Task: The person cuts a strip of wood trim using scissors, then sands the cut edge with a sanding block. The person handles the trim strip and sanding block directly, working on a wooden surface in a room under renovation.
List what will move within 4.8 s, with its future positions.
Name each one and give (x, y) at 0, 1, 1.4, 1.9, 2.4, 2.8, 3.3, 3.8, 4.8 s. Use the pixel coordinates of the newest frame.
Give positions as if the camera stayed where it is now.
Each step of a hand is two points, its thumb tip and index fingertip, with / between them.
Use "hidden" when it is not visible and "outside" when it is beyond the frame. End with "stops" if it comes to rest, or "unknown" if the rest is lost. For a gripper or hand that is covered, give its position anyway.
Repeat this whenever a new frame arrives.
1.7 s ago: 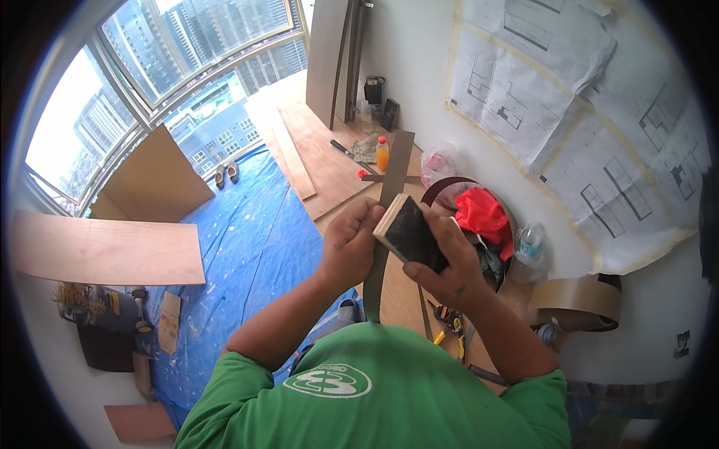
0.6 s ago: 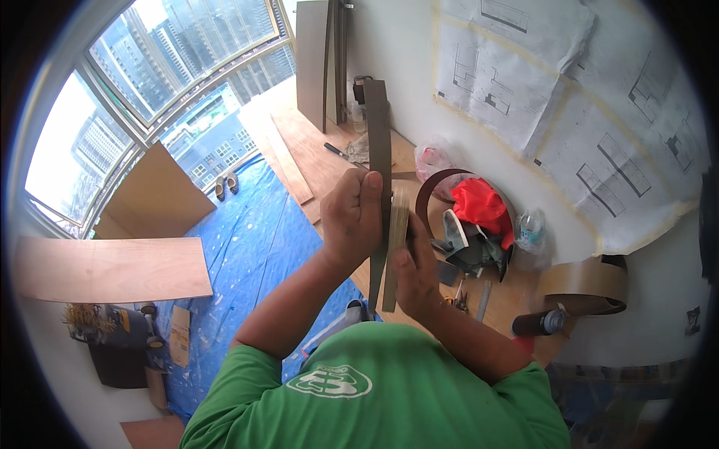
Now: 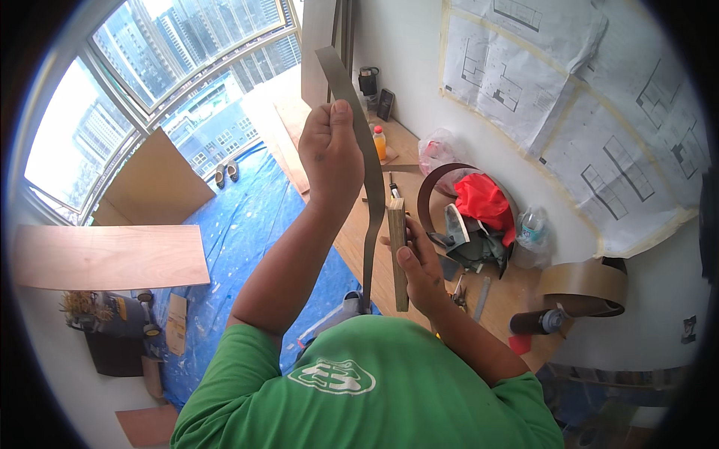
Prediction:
long gray-brown trim strip: (374, 196) (340, 196) (366, 204) (348, 218) (323, 191) (310, 180) stops
wooden sanding block with black sandpaper: (398, 253) (393, 282) (408, 258) (369, 237) (334, 207) (323, 202) (316, 199) (316, 198) (300, 150)
left hand: (338, 101)/(353, 118) (249, 55)/(262, 59) (268, 114)/(274, 119) (304, 167)/(305, 171) (296, 156)/(294, 157) (295, 163)/(291, 153) (304, 174)/(300, 162) (307, 178)/(303, 167) (307, 182)/(306, 175)
right hand: (398, 249)/(399, 219) (395, 257)/(363, 262) (406, 233)/(395, 232) (360, 224)/(376, 221) (326, 205)/(344, 198) (314, 201)/(333, 194) (307, 203)/(324, 191) (310, 202)/(324, 188) (299, 156)/(294, 148)

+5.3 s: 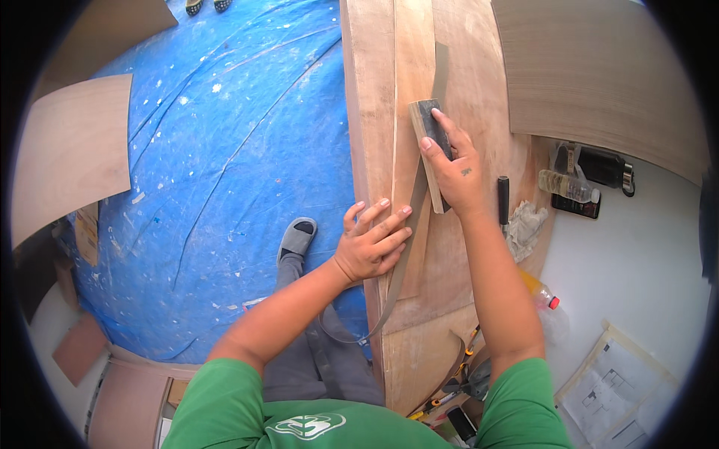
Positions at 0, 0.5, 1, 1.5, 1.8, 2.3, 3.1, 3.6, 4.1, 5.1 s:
long gray-brown trim strip: (409, 236) (408, 237) (408, 230) (408, 225) (410, 220) (409, 217) (412, 207) (415, 206) (411, 209) (399, 240)
wooden sanding block with black sandpaper: (434, 152) (429, 139) (413, 146) (424, 74) (438, 54) (425, 80) (434, 69) (437, 66) (433, 53) (430, 156)
left hand: (396, 246)/(407, 232) (398, 247)/(410, 232) (395, 249)/(409, 233) (394, 251)/(409, 232) (393, 253)/(411, 235) (395, 253)/(410, 233) (406, 218)/(413, 199) (407, 217)/(413, 200) (406, 215)/(412, 199) (424, 88)/(424, 68)
right hand: (421, 144)/(431, 114) (417, 142)/(426, 106) (403, 158)/(405, 125) (411, 77)/(416, 53) (426, 50)/(432, 31) (415, 78)/(423, 55) (421, 71)/(428, 47) (423, 65)/(431, 44) (421, 62)/(427, 36) (413, 169)/(418, 141)

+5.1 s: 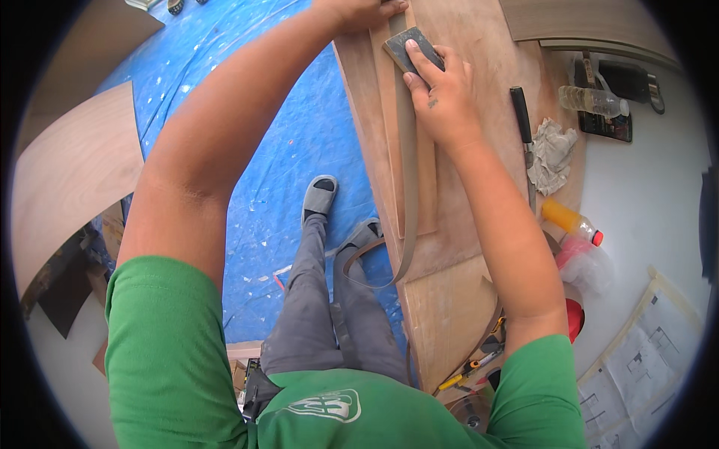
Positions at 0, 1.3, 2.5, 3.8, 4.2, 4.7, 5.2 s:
long gray-brown trim strip: (410, 168) (406, 136) (390, 87) (406, 116) (410, 113) (412, 112) (412, 97)
wooden sanding block with black sandpaper: (421, 65) (417, 72) (418, 118) (425, 142) (411, 72) (412, 49) (404, 1)
left hand: (402, 3)/outside outside outside (404, 194)/(404, 175) (405, 192)/(406, 173) stops
right hand: (406, 82)/(404, 51) (406, 90)/(401, 58) (413, 142)/(400, 105) (422, 162)/(412, 127) (404, 100)/(397, 65) (403, 66)/(400, 36) (398, 22)/outside

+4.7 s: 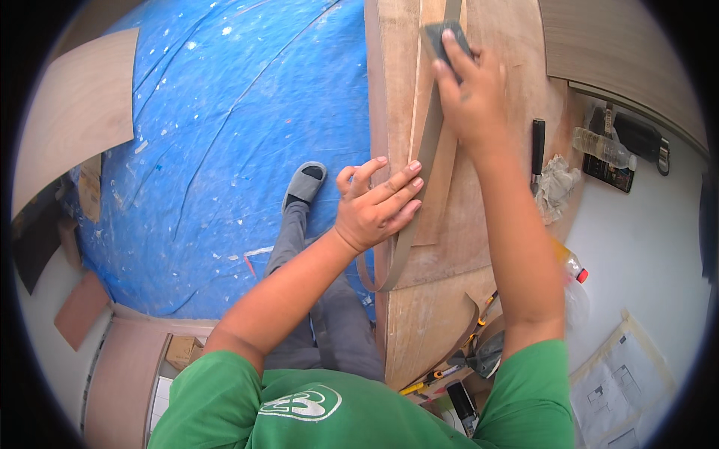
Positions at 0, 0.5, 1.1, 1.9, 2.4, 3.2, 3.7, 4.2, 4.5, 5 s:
long gray-brown trim strip: (433, 121) (436, 107) (421, 135) (434, 114) (436, 114) (427, 91) (431, 74) (430, 66) (438, 78) (421, 54)
wooden sanding block with black sandpaper: (452, 58) (454, 8) (442, 130) (456, 96) (461, 78) (446, 146) (430, 140) (431, 155) (428, 196) (430, 199)
left hand: (410, 200)/(414, 183) (412, 202)/(415, 183) (444, 44)/(440, 3) (452, 28)/outside (453, 28)/outside (442, 20)/outside (443, 24)/outside (439, 17)/outside (438, 19)/outside outside
right hand: (438, 73)/(443, 42) (443, 27)/(451, 3) (427, 143)/(431, 107) (437, 120)/(443, 84) (440, 101)/(447, 65) (434, 167)/(433, 131) (423, 157)/(423, 116) (420, 175)/(424, 135) (417, 208)/(423, 170) (416, 217)/(422, 183)

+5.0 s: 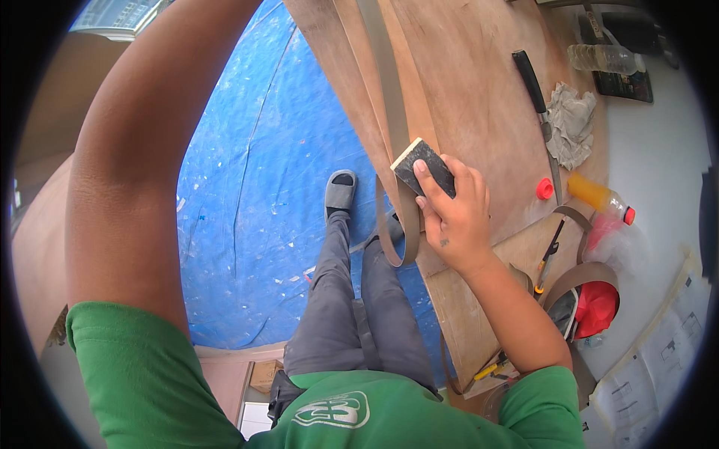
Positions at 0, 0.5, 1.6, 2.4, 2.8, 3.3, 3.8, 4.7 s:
long gray-brown trim strip: (379, 39) (383, 45) (392, 56) (365, 104) (287, 98) hidden hidden hidden
wooden sanding block with black sandpaper: (430, 178) (431, 162) (439, 249) (443, 237) (479, 257) (481, 286) (502, 293) (504, 300)
left hand: outside (386, 96)/(385, 42) (382, 73)/(386, 42) (377, 199)/(368, 184) (307, 224)/(297, 202) unknown
right hand: (424, 201)/(413, 165) (424, 189)/(412, 153) (434, 273)/(416, 255) (441, 264)/(442, 237) (475, 283)/(485, 258) (480, 313)/(493, 291) (498, 319)/(516, 296) (500, 328)/(519, 306)

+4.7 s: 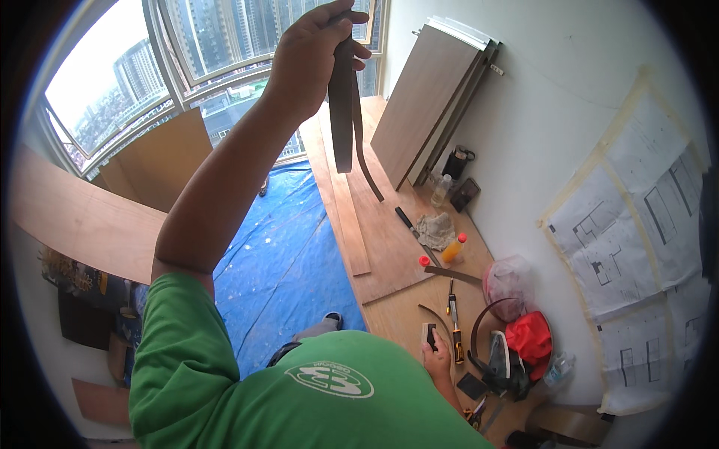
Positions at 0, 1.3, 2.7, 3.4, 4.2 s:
long gray-brown trim strip: (345, 39) (328, 171) (308, 206) (305, 208) (292, 171)
wooden sanding block with black sandpaper: (430, 342) (427, 379) (447, 361) (447, 361) (436, 373)
left hand: (346, 23)/(349, 7) (308, 194)/(312, 170) (290, 193)/(282, 181) (266, 186)/(259, 177) (296, 188)/(302, 193)
right hand: (423, 346)/(434, 330) (418, 375)/(430, 360) (441, 319)/(442, 328) (469, 321)/(469, 325) (431, 360)/(447, 348)

